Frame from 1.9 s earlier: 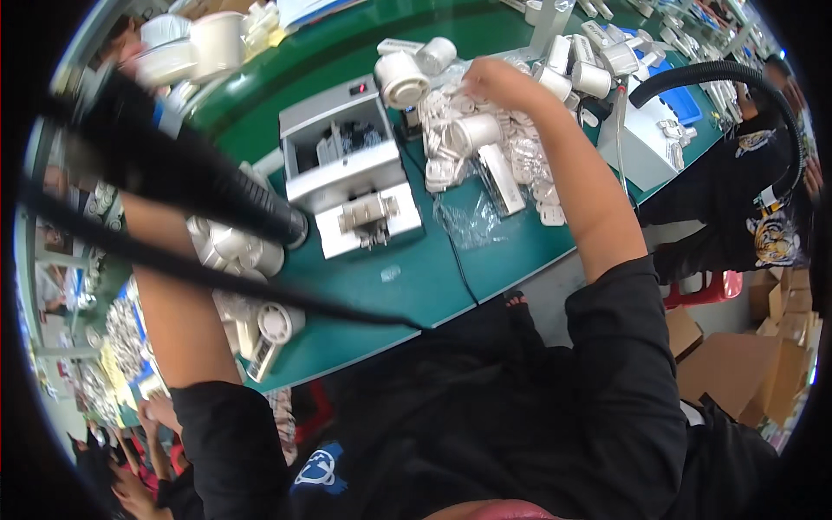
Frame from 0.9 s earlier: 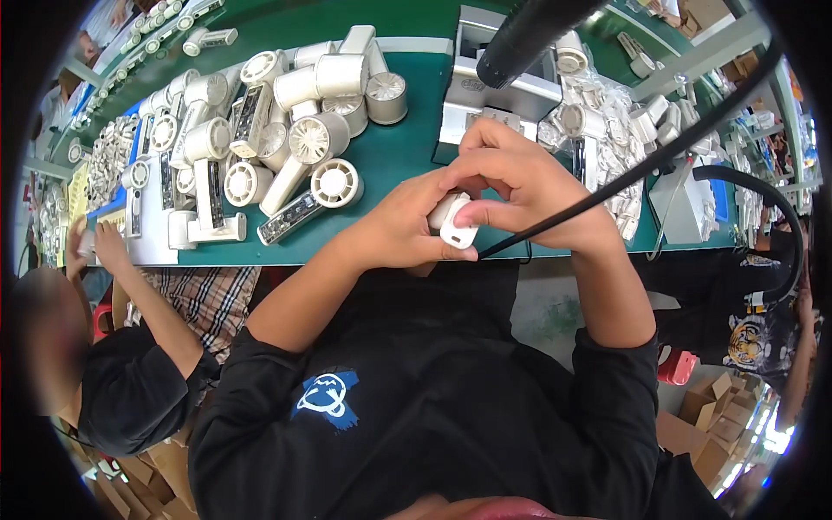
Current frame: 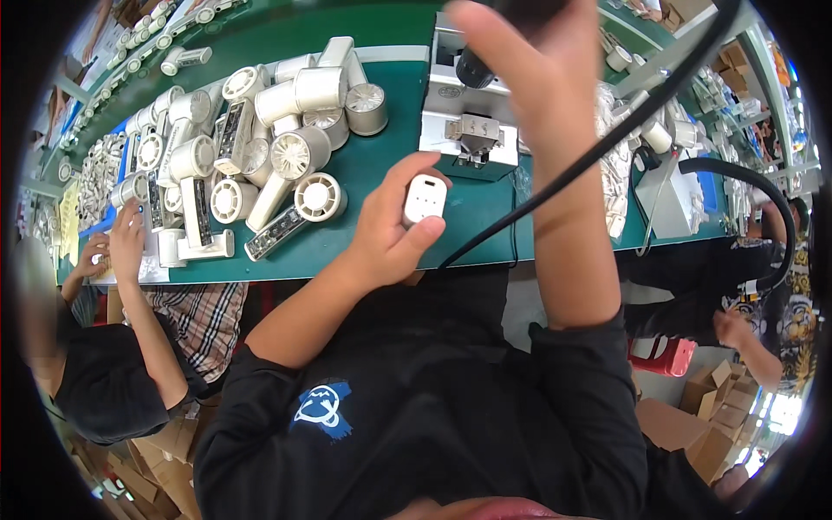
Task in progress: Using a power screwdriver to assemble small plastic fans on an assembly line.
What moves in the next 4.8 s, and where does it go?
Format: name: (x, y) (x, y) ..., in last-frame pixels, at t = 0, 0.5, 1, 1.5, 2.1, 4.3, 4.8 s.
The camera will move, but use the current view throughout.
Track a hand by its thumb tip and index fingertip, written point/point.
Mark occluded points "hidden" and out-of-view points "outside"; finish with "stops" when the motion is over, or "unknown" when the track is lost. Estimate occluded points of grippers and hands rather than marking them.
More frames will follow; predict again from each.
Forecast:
black power screwdriver: (510, 26) (556, 71) (632, 176) (608, 145) (562, 84) (527, 13) (527, 13)
white handheld fan: (424, 205) (422, 212) (444, 211) (446, 212) (422, 213) hidden (287, 14)
white handheld fan: hidden hidden hidden hidden hidden (452, 24) (371, 43)
white plastic end cap: (425, 198) (424, 206) (450, 207) (452, 208) (425, 208) hidden hidden
left hand: (442, 222)/(432, 172) (440, 237)/(433, 176) (466, 234)/(453, 180) (468, 235)/(456, 178) (446, 237)/(428, 173) (416, 21)/(430, 5) outside
right hand: (518, 5)/outside (511, 61)/(522, 45) (726, 183)/(673, 52) (633, 153)/(596, 56) (531, 75)/(536, 49) (552, 88)/(555, 85) (506, 138)/(518, 126)

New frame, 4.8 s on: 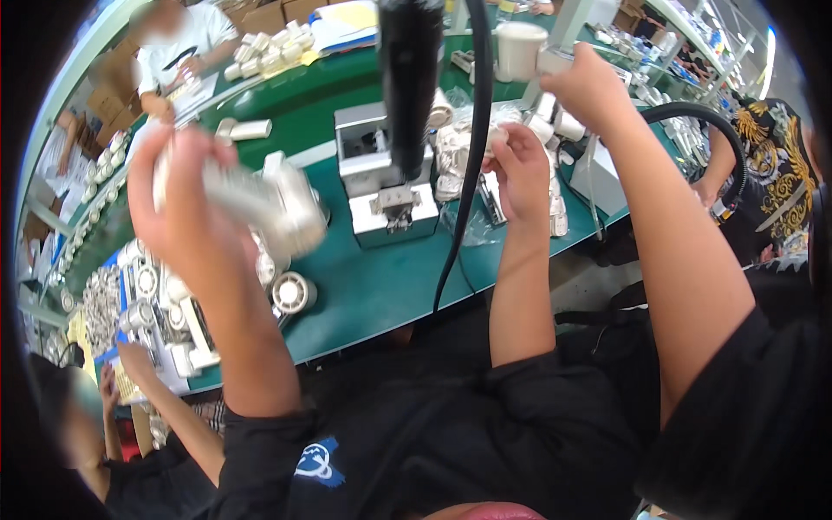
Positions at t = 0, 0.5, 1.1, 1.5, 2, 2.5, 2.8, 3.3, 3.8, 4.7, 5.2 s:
black power screwdriver: (411, 78) (411, 78) (411, 78) (411, 78) (449, 110) (454, 118) (473, 120) (487, 102) (457, 55) (439, 185) (450, 162)
white handheld fan: (247, 201) (361, 280) (382, 283) (383, 283) (383, 272) (382, 273) (391, 267) (395, 266) (391, 273) (400, 267) (404, 268)
white plastic end cap: (497, 143) (425, 214) (359, 287) (368, 282) (368, 268) (367, 269) (376, 265) (380, 263) (377, 268) (385, 263) (388, 263)
left hand: (210, 127)/(194, 111) (383, 277)/(357, 262) (403, 318)/(360, 251) (384, 296)/(372, 259) (388, 285)/(368, 244) (389, 284)/(364, 243) (398, 280)/(370, 239) (400, 279)/(373, 240) (400, 284)/(372, 244) (410, 281)/(379, 241) (412, 280)/(384, 240)
right hand: (420, 193)/(427, 178) (429, 217)/(428, 196) (382, 298)/(363, 280) (357, 204)/(372, 150) (380, 137)/(387, 118) (381, 152)/(391, 124) (387, 150)/(393, 113) (409, 73)/(388, 37) (402, 55)/(424, 36) (439, 152)/(388, 88) (372, 182)/(345, 121)

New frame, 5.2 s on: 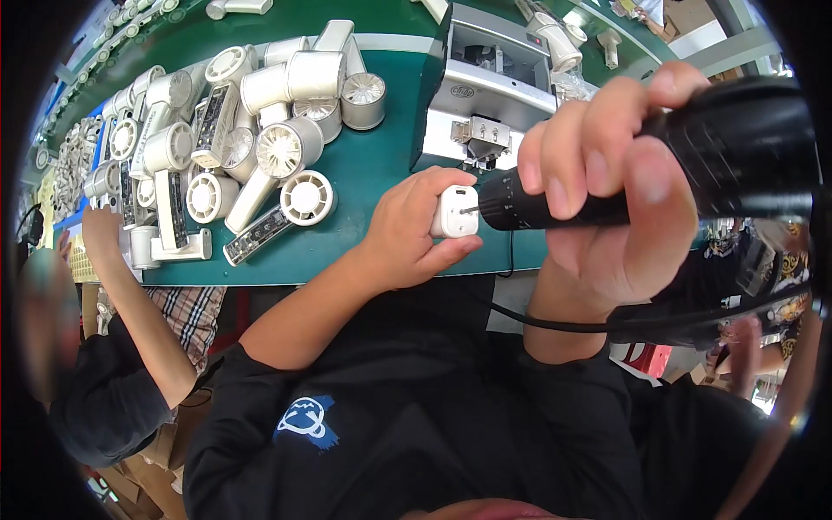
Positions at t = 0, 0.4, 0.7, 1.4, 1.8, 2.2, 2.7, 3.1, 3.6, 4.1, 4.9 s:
black power screwdriver: (650, 162) (583, 85) (607, 105) (654, 205) (656, 210) (656, 206) (659, 116) (330, 63) stops
white handheld fan: (452, 214) (427, 213) (440, 213) (452, 215) (458, 215) (458, 212) outside (287, 13) outside stops
white handheld fan: hidden hidden hidden hidden hidden hidden outside (523, 11) outside (515, 231) (427, 187)
white plastic end cap: (459, 211) (433, 208) (447, 209) (459, 211) (466, 211) (467, 210) hidden hidden hidden hidden hidden
left hand: (477, 241)/(469, 181) (457, 241)/(442, 176) (470, 245)/(450, 173) (480, 251)/(464, 184) (486, 253)/(468, 183) (486, 252)/(470, 184) outside outside unknown
right hand: (666, 164)/(643, 47) (536, 74)/(556, 52) (565, 94)/(573, 58) (687, 227)/(682, 101) (682, 245)/(692, 87) (705, 260)/(706, 107) (711, 126)/(660, 50) (529, 14)/outside (572, 14)/outside (571, 283)/(565, 255) (595, 103)/(595, 97)

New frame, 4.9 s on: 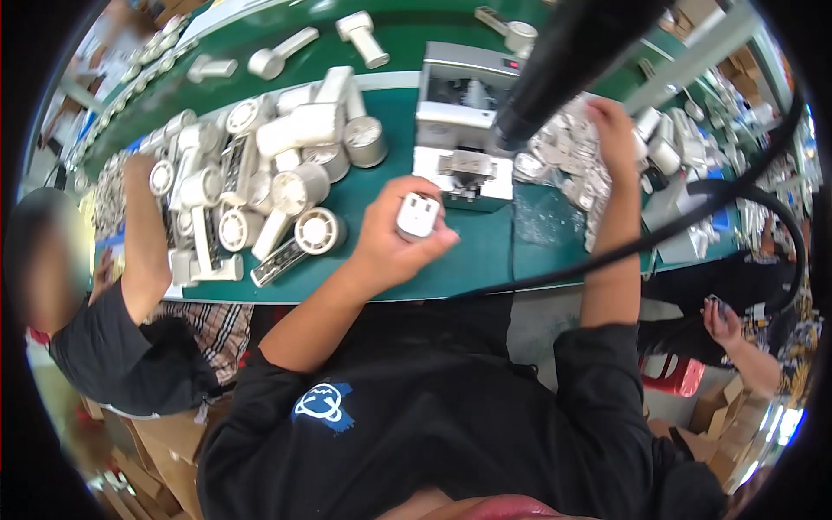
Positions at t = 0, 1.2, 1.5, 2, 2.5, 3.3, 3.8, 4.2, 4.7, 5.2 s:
black power screwdriver: (572, 58) (544, 107) (607, 181) (583, 186) (550, 109) (597, 156) (609, 233) (690, 203) (637, 118) (418, 52)
white handheld fan: (417, 217) (422, 245) (435, 245) (449, 245) (418, 247) (434, 242) (446, 243) (397, 195) (307, 36) (314, 31)
white handheld fan: (510, 31) (510, 31) (510, 31) (510, 31) (510, 31) (510, 31) (510, 31) (510, 31) (510, 31) (437, 12)
white plastic end cap: hidden (424, 241) (437, 243) (452, 243) (418, 243) (431, 240) (444, 242) (388, 186) hidden hidden
left hand: (452, 241)/(433, 193) (446, 280)/(433, 217) (462, 278)/(444, 213) (473, 276)/(454, 212) (438, 283)/(419, 212) (456, 282)/(435, 209) (468, 281)/(446, 209) (438, 217)/(381, 109) (357, 46)/(368, 30) (416, 6)/outside
right hand: (590, 111)/(590, 104) (488, 113)/(498, 84) (640, 170)/(607, 86) (612, 194)/(563, 85) (485, 110)/(498, 80) (592, 148)/(573, 86) (590, 279)/(580, 156) (754, 255)/(745, 128) (605, 103)/(608, 56) (581, 116)/(577, 115)

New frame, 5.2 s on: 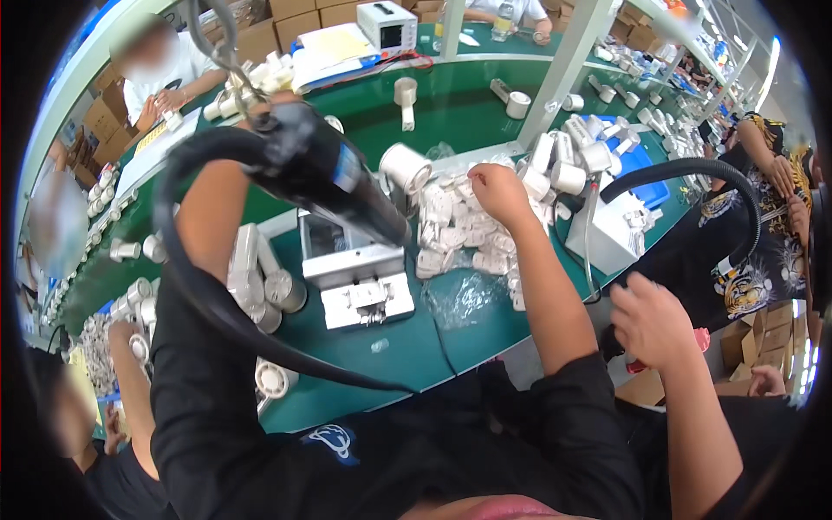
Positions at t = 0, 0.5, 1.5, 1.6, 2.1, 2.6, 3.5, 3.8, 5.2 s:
black power screwdriver: (325, 169) (325, 169) (400, 167) (478, 161) (483, 209) (527, 286) (469, 194) (450, 218) (453, 321)
white handheld fan: (210, 169) (190, 174) stops
white handheld fan: (331, 126) (178, 365) (350, 365) (348, 368) (364, 361) (392, 354) (364, 365) (367, 363) (388, 354)
white plastic end cap: hidden (493, 213) (348, 364) (344, 366) (360, 361) (389, 356) (356, 367) (358, 366) (377, 360)
left hand: (312, 124)/(317, 103) (164, 399)/(114, 384) (373, 390)/(352, 335) (364, 392)/(346, 337) (383, 390)/(358, 336) (414, 383)/(385, 332) (382, 398)/(354, 341) (385, 396)/(356, 340) (407, 394)/(371, 338)
right hand: (487, 183)/(485, 183) (498, 216)/(491, 201) (297, 227)/(309, 175) (355, 233)/(367, 184) (389, 269)/(384, 221) (371, 386)/(340, 280) (381, 243)/(389, 199) (371, 265)/(376, 226) (431, 338)/(391, 261)

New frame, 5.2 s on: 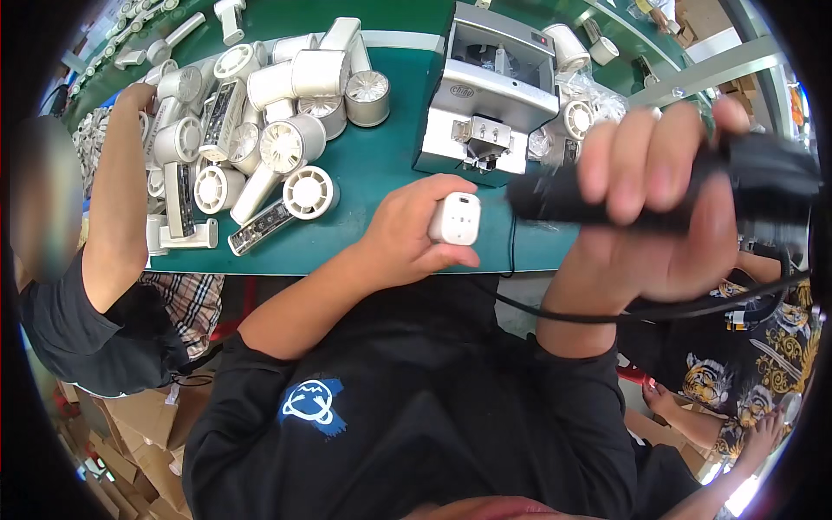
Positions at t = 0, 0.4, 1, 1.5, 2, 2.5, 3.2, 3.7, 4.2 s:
black power screwdriver: (663, 188) (585, 94) (632, 241) hidden (762, 110) (718, 127) outside stops
white handheld fan: (454, 221) (437, 216) (462, 222) (449, 185) outside stops
white handheld fan: (576, 130) (576, 130) (576, 130) (576, 130) (576, 130) (576, 130) (581, 148) (507, 240) (428, 214)
white plastic end cap: (460, 218) (445, 213) (466, 219) (466, 173) hidden hidden hidden hidden hidden
left hand: (477, 273)/(467, 189) (463, 269)/(448, 182) (482, 279)/(471, 185) (508, 238)/(486, 102) outside outside (335, 207)/(341, 179) (465, 250)/(494, 204) (458, 224)/(452, 185)
right hand: (712, 183)/(710, 92) (529, 96)/(547, 61) (686, 318)/(734, 176) (756, 267)/(761, 163) (690, 141)/(694, 97) (653, 156)/(663, 89) (566, 181)/(594, 166) (512, 236)/(531, 203) (574, 86)/(570, 81)

